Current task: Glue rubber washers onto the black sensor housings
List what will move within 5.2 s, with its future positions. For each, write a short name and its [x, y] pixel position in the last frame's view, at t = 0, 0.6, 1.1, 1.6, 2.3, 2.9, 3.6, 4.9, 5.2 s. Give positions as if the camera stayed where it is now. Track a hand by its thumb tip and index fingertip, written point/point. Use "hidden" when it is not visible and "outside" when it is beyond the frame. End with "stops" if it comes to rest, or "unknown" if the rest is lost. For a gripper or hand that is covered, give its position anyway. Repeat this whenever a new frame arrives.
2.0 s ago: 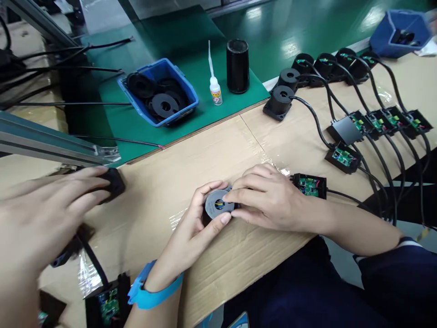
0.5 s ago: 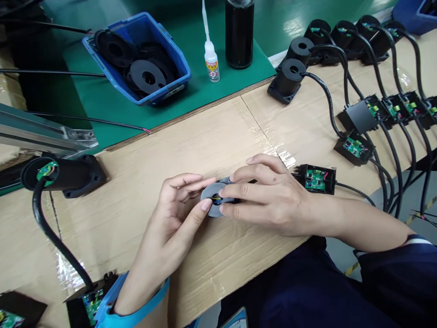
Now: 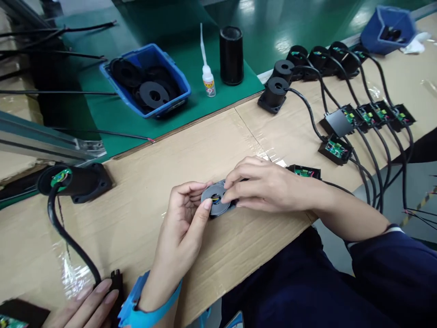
black sensor housing with washer and cable: [216, 200] [216, 198] [219, 199] [227, 200] [232, 221] [240, 240] [244, 250] [250, 250] [255, 253]
left hand: [211, 200]/[207, 187] [215, 205]/[218, 179] [233, 195]/[226, 188] [239, 211]/[217, 183] [227, 230]/[214, 217] [224, 250]/[210, 231] [205, 268]/[218, 246] [226, 262]/[209, 235] [238, 264]/[221, 236]
right hand: [235, 203]/[224, 198] [231, 187]/[229, 188] [235, 188]/[231, 189] [240, 181]/[235, 180] [245, 193]/[236, 189] [255, 206]/[246, 205] [264, 226]/[255, 222] [272, 276]/[256, 236] [273, 278]/[262, 238]

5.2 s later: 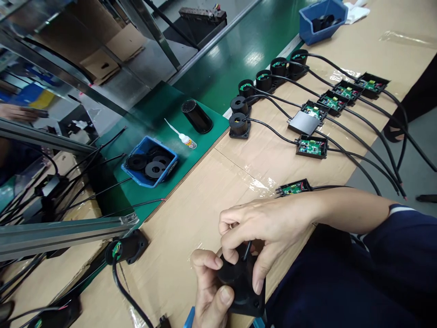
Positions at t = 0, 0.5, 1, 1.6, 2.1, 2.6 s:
black sensor housing with washer and cable: [240, 278] [229, 256] [223, 260] [221, 255] [224, 233] [224, 232]
left hand: [225, 292]/[215, 268] [238, 271]/[211, 265] [239, 267]/[204, 269] [241, 259]/[200, 260] [222, 238]/[218, 213] [219, 236]/[219, 214]
right hand: [258, 297]/[241, 264] [240, 245]/[231, 236] [231, 238]/[229, 240] [229, 240]/[226, 240] [230, 221]/[226, 219] [230, 221]/[229, 216]

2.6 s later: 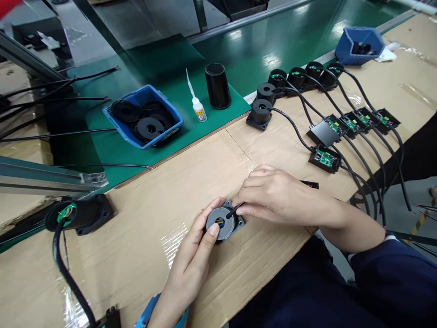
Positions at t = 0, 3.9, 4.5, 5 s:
black sensor housing with washer and cable: [222, 222] [250, 157] stops
black sensor housing with washer and cable: [260, 113] [257, 115] [258, 121] [257, 121]
right hand: [237, 211]/[234, 206] [272, 121]/[261, 73] [292, 91]/[261, 86] [282, 95]/[263, 94]

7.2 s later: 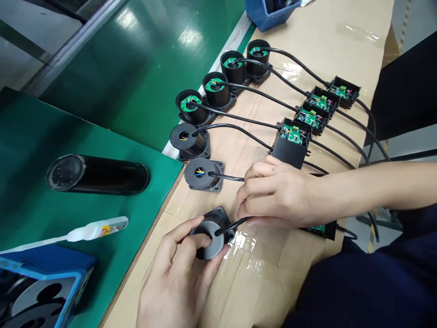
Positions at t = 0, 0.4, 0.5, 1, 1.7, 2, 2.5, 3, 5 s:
black sensor housing with washer and cable: [212, 236] [211, 235] [211, 233] [214, 229] [219, 238] [221, 237] [225, 208] [223, 221] [223, 221]
left hand: [222, 245]/[206, 243] [219, 257]/[195, 220] [217, 255]/[196, 222] [222, 252]/[184, 219] [212, 268]/[211, 225] [204, 258]/[209, 221] [219, 206]/[205, 188] outside unknown
right hand: [245, 221]/[243, 215] [234, 247]/[210, 248] [228, 251]/[203, 250] [224, 249]/[201, 242] [284, 243]/[266, 223] [324, 248]/[313, 209] [313, 228]/[304, 200] outside [400, 279]/[394, 285]

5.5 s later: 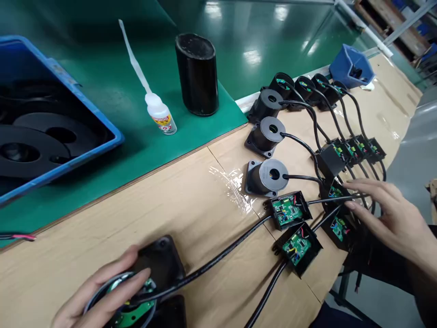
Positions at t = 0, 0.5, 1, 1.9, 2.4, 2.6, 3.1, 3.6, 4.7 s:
right hand: [350, 207]/[344, 189] [274, 169]/[263, 136] [164, 136]/[170, 109] unknown

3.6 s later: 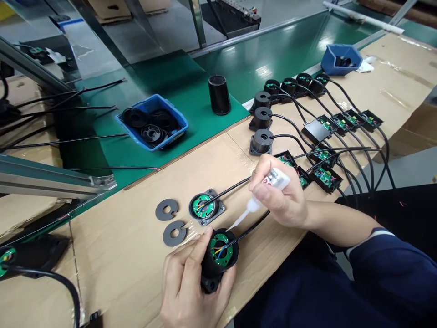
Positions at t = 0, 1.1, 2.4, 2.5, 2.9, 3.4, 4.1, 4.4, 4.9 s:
white glue bottle with long nozzle: [269, 188] [257, 204] [264, 197] [262, 201] [260, 211] [261, 218] [260, 194] [253, 199] [258, 188]
left hand: [223, 249]/[210, 230] [227, 257]/[208, 240] [229, 255]/[211, 238] [227, 254]/[210, 237] [224, 257]/[210, 241] [225, 252]/[211, 241] [223, 250]/[212, 242] [223, 252]/[213, 246] [230, 251]/[213, 234]
right hand: [250, 192]/[257, 193] [228, 235]/[251, 215] [241, 222]/[259, 212] [239, 230]/[257, 216] [235, 246]/[260, 223] [233, 257]/[261, 230] [247, 208]/[257, 207] [231, 221]/[252, 211] [242, 192]/[256, 196]

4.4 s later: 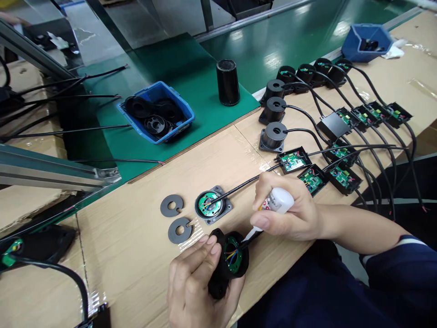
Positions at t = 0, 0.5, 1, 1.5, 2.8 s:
open black sensor housing with green board and cable: [212, 205] [212, 205] [212, 205] [192, 212] [196, 215]
white glue bottle with long nozzle: [274, 205] [280, 192] [261, 148] [248, 167] [251, 175]
left hand: [231, 253]/[221, 250] [238, 253]/[221, 236] [216, 219]/[187, 202] [210, 221]/[192, 207] [215, 228]/[193, 211]
right hand: [246, 229]/[269, 217] [259, 196]/[272, 199] [244, 128]/[256, 154] [226, 166]/[244, 175] [223, 186]/[244, 185]

